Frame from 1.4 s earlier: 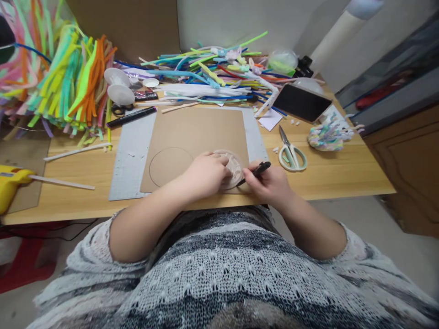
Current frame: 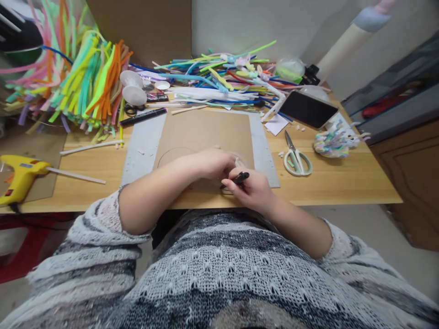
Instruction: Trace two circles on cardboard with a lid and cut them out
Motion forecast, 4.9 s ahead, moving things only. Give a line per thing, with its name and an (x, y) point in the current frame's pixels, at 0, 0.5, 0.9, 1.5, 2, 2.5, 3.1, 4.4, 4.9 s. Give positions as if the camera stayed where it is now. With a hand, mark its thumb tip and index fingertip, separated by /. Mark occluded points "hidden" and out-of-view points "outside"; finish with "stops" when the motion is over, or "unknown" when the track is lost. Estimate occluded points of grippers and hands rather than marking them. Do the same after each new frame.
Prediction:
thin black pen: (237, 180) (241, 179) (223, 176) (227, 175) (240, 180) (232, 173) (269, 164) (268, 157) (258, 141)
left hand: (228, 179)/(227, 180) (225, 176)/(227, 179) (227, 176)/(229, 176) (227, 175)/(235, 173) (226, 176)/(228, 179) (226, 176)/(228, 176) (224, 176)/(235, 178) (229, 175)/(236, 179) (232, 190)/(238, 175)
right hand: (225, 183)/(231, 187) (229, 180)/(235, 186) (212, 177)/(218, 181) (216, 175)/(219, 181) (230, 178)/(233, 183) (220, 177)/(224, 180) (259, 162)/(261, 167) (259, 155)/(261, 160) (248, 141)/(251, 145)

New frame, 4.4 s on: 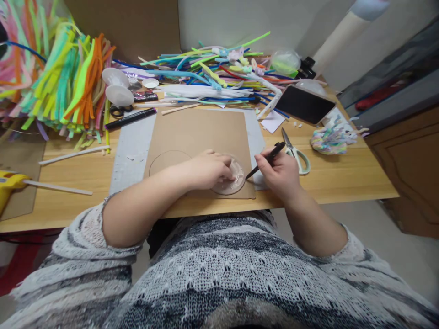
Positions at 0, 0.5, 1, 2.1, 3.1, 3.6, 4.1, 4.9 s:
thin black pen: (266, 160) (255, 143) (230, 134) (224, 134) (221, 138) (253, 144) (253, 139) (270, 159)
left hand: (226, 179)/(233, 182) (229, 195)/(235, 179) (227, 218)/(235, 177) (231, 215)/(235, 176) (230, 217)/(235, 175) (231, 217)/(234, 177) (234, 210)/(235, 178) (231, 185)/(232, 181)
right hand: (256, 158)/(259, 163) (244, 144)/(248, 147) (220, 137)/(225, 141) (214, 137)/(217, 141) (213, 139)/(217, 142) (243, 144)/(246, 150) (243, 138)/(246, 143) (260, 157)/(261, 161)

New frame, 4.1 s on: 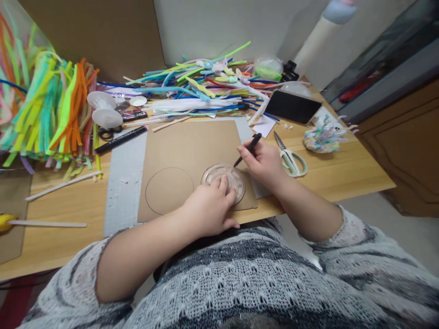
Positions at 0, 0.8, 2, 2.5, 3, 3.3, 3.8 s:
thin black pen: (248, 150) (268, 169) (261, 190) (250, 185) (264, 186) (260, 199) (224, 201)
left hand: (238, 225)/(235, 189) (231, 199)/(233, 193) (221, 191)/(233, 193) (221, 191)/(233, 193) (221, 190)/(232, 194) (220, 191)/(233, 194) (223, 197)/(222, 195)
right hand: (238, 151)/(242, 154) (257, 168)/(259, 171) (249, 190)/(252, 193) (242, 179)/(247, 183) (255, 181)/(258, 186) (249, 200)/(249, 205) (211, 204)/(215, 207)

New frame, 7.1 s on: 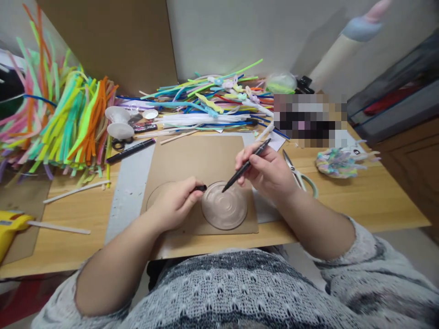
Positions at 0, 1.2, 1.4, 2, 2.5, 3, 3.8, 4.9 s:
thin black pen: (246, 165) (226, 180) (180, 152) (192, 143) (184, 146) (133, 147) stops
clear round plastic lid: (224, 205) (224, 205) (224, 205) (224, 205) (224, 205) (224, 205) (268, 167) (330, 149)
left hand: (199, 190)/(201, 192) (206, 192)/(204, 196) (171, 164)/(174, 164) (181, 145)/(182, 145) (171, 148)/(173, 145) (142, 159)/(124, 145) (134, 218)/(136, 203) unknown
right hand: (250, 159)/(248, 159) (217, 186)/(217, 178) (230, 168)/(229, 156) (240, 158)/(239, 151) (236, 160)/(235, 153) (231, 167)/(229, 149) (261, 182)/(269, 149) (311, 162)/(342, 137)

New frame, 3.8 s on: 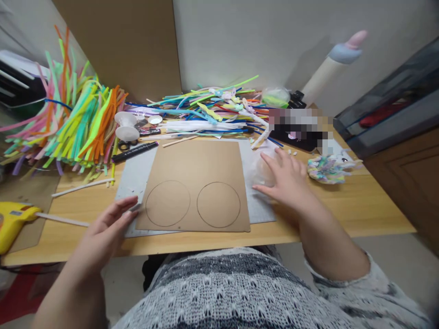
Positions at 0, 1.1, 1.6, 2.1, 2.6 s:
clear round plastic lid: (261, 171) (316, 156) (316, 100) hidden hidden
cardboard sheet with drawn circles: (196, 182) hidden hidden (140, 154) (303, 63)
right hand: (254, 184)/(261, 154) (299, 167)/(327, 145) (303, 112)/(325, 95) (250, 112)/(232, 126) (289, 138)/(304, 116)

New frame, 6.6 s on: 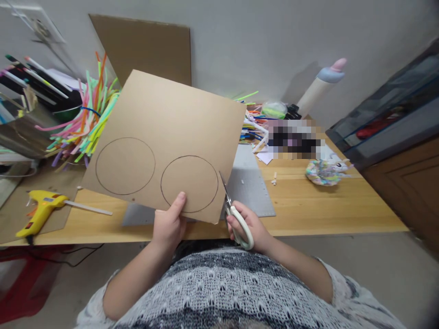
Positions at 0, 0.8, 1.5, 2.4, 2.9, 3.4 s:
cardboard sheet with drawn circles: (173, 144) (179, 155) (176, 150) (175, 156) (178, 164) (186, 160)
white and green scissors: (235, 215) (237, 214) (238, 212) (241, 215) (242, 215) (241, 208)
left hand: (180, 194)/(179, 188) (185, 196)/(173, 180) (187, 200)/(175, 183) (183, 199)/(176, 186) (184, 198)/(176, 183) (185, 200)/(176, 181)
right hand: (224, 218)/(231, 221) (235, 209)/(230, 220) (236, 206)/(228, 217) (241, 206)/(232, 223) (239, 207)/(232, 223) (238, 202)/(231, 215)

